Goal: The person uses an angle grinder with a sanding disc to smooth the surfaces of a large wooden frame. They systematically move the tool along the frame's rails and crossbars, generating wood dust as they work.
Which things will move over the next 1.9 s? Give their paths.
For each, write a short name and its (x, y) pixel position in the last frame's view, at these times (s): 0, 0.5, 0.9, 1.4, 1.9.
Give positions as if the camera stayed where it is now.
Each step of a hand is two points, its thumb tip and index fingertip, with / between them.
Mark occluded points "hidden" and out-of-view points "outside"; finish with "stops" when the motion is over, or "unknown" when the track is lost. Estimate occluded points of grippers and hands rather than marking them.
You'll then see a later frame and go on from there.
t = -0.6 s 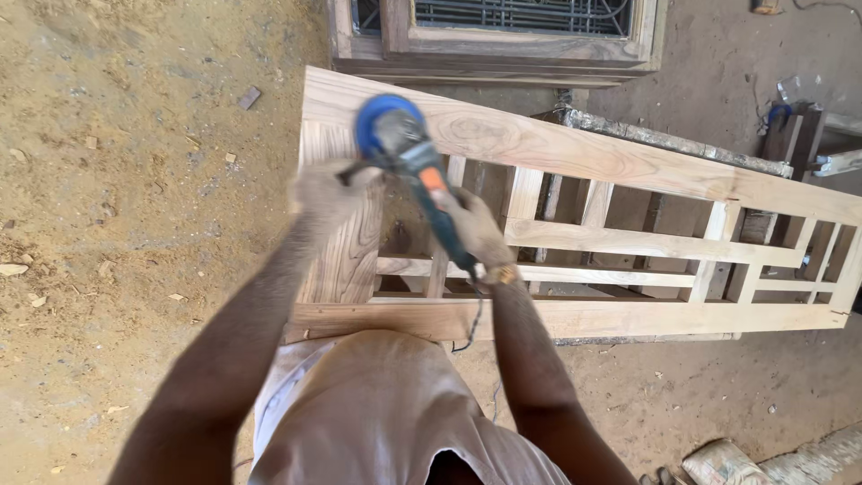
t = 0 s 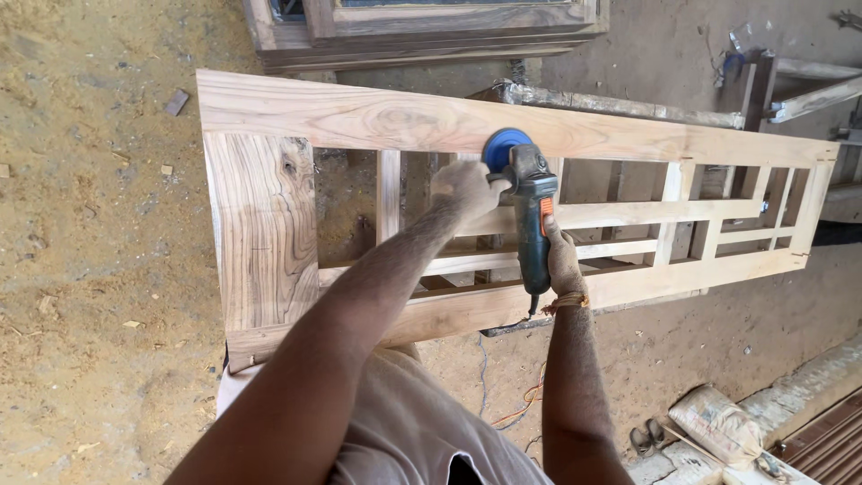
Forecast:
angle grinder with blue sanding disc: (531, 193) (323, 146) (279, 156) (516, 165) (561, 184)
left hand: (507, 185)/(482, 193) (275, 165)/(265, 148) (226, 174)/(213, 160) (484, 161)/(469, 169) (542, 163)/(517, 168)
right hand: (549, 215)/(527, 231) (345, 189)/(361, 183) (307, 191)/(323, 186) (532, 196)/(524, 205) (577, 210)/(551, 216)

